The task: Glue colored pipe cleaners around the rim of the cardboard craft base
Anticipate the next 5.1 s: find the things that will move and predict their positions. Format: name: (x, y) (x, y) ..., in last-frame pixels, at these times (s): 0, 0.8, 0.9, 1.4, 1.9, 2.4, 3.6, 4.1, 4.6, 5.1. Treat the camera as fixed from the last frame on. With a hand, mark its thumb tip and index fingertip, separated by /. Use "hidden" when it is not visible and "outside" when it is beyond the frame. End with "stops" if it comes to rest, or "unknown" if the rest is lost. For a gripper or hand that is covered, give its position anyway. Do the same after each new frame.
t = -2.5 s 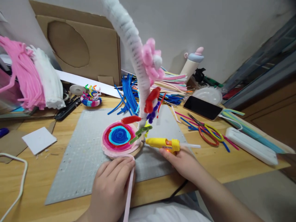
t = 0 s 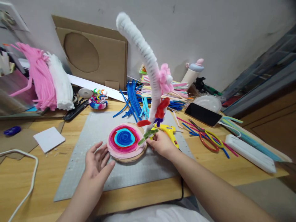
long pale pink pipe cleaner: (141, 152) (137, 160) (137, 159) (135, 161) (136, 160) (138, 158) (139, 158) (141, 161) (143, 163) (144, 164)
left hand: (112, 157)/(101, 145) (114, 154)/(114, 143) (115, 170)/(121, 155) (119, 175)/(129, 162) (125, 174)/(131, 162) (127, 174)/(135, 161) (125, 174)/(137, 161) (127, 174)/(137, 159) (126, 173)/(136, 160) (124, 173)/(136, 160)
right hand: (146, 139)/(144, 136) (145, 159)/(144, 162) (145, 159)/(144, 162) (145, 162)/(143, 165) (146, 160)/(142, 163) (146, 159)/(141, 161) (147, 157)/(141, 158) (147, 166)/(145, 168) (154, 161)/(151, 162) (169, 138)/(170, 132)

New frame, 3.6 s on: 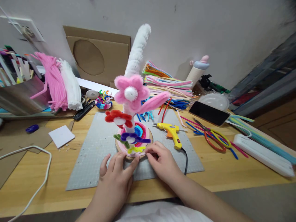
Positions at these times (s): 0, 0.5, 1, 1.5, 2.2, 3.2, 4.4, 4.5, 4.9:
yellow hot glue gun: (172, 131) (172, 131) (172, 131) (170, 128) (173, 146) (166, 154) (172, 146) (173, 145) (169, 135)
long pale pink pipe cleaner: (141, 155) (143, 158) (145, 160) stops
right hand: (150, 155)/(144, 155) (149, 163)/(147, 165) (156, 158)/(153, 159) (172, 136)/(174, 131) (167, 148)/(168, 160) (159, 158)/(161, 166) unknown

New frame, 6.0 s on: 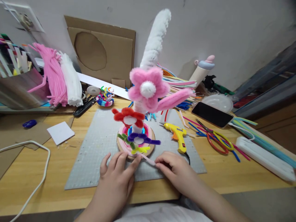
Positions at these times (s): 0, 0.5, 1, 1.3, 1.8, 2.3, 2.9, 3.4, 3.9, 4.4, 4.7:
long pale pink pipe cleaner: (147, 158) (148, 154) (147, 153) (147, 153) (146, 154) (138, 154) (141, 153) (141, 153) (141, 153) (143, 151) (144, 151)
left hand: (129, 169)/(141, 157) (128, 169)/(141, 157) (128, 169)/(141, 157) (128, 169)/(141, 157) (118, 163)/(117, 148) (118, 160)/(122, 148) (134, 168)/(140, 157) (133, 170)/(139, 157) (136, 172)/(141, 167) (140, 170)/(145, 164) (140, 172)/(144, 166)
right hand: (158, 164)/(155, 167) (158, 146)/(156, 150) (154, 142)/(152, 143) (154, 142)/(153, 142) (153, 142)/(150, 133) (150, 150)/(150, 139) (150, 150)/(150, 139) (150, 150)/(150, 139) (151, 150)/(150, 139) (151, 150)/(151, 140) (152, 155)/(150, 152)

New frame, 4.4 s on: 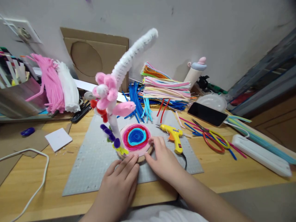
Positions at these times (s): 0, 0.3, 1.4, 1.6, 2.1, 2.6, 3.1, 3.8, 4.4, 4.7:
yellow hot glue gun: (174, 134) (174, 134) (181, 129) (193, 133) (176, 150) (169, 153) (168, 153) (170, 152) (172, 150) (181, 135)
left hand: (137, 173)/(142, 167) (137, 175)/(141, 169) (137, 175)/(141, 170) (137, 175)/(142, 166) (143, 174)/(146, 158) stops
right hand: (148, 153)/(148, 143) (149, 157)/(147, 154) (181, 141)/(183, 138) (192, 134)/(186, 138) (170, 155)/(170, 162) (165, 159)/(166, 167) (164, 159)/(163, 163) (165, 158)/(166, 164) (166, 157)/(165, 159) (174, 142)/(175, 147)

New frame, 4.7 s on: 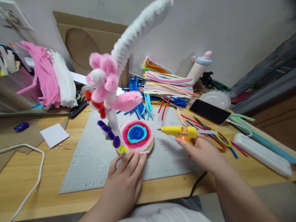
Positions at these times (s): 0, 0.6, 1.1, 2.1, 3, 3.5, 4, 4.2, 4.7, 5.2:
long pale pink pipe cleaner: (143, 152) (143, 152) (143, 152) (143, 151) (142, 151) (138, 153) stops
left hand: (143, 171)/(147, 155) (143, 171)/(146, 156) (143, 170)/(147, 155) (142, 170)/(146, 155) (137, 172)/(146, 158) (116, 165)/(118, 151) (115, 169)/(123, 152) (113, 169)/(122, 150) (119, 169)/(127, 155) (123, 165)/(127, 154)
right hand: (175, 139)/(176, 144) (154, 165)/(145, 155) (153, 166)/(144, 155) (154, 161)/(145, 151) stops

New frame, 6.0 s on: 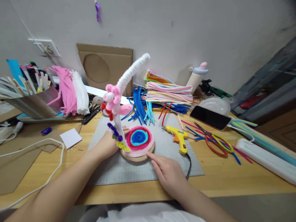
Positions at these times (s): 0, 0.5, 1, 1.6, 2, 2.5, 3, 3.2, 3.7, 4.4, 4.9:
long pale pink pipe cleaner: (139, 156) (138, 155) (143, 150) (145, 150) (143, 156) (140, 154) stops
short pale pink pipe cleaner: (180, 122) (180, 122) (180, 122) (180, 122) (180, 122) (180, 122) (180, 122) (180, 122) (185, 117) (177, 144) (170, 169)
left hand: (126, 139)/(131, 131) (109, 146)/(114, 140) (139, 166)/(147, 153) (132, 165)/(147, 154) (123, 167)/(143, 161) (120, 165)/(138, 158) (120, 167)/(138, 158) (121, 167)/(138, 158) (124, 166)/(139, 158) stops
right hand: (154, 162)/(146, 154) (154, 162)/(146, 154) (153, 162)/(145, 154) (150, 139)/(149, 135) (150, 158)/(151, 147) (148, 165)/(151, 152) (175, 134)/(173, 135) (185, 117)/(185, 118) (179, 109)/(179, 111) (151, 167)/(147, 160) (175, 140)/(183, 142)

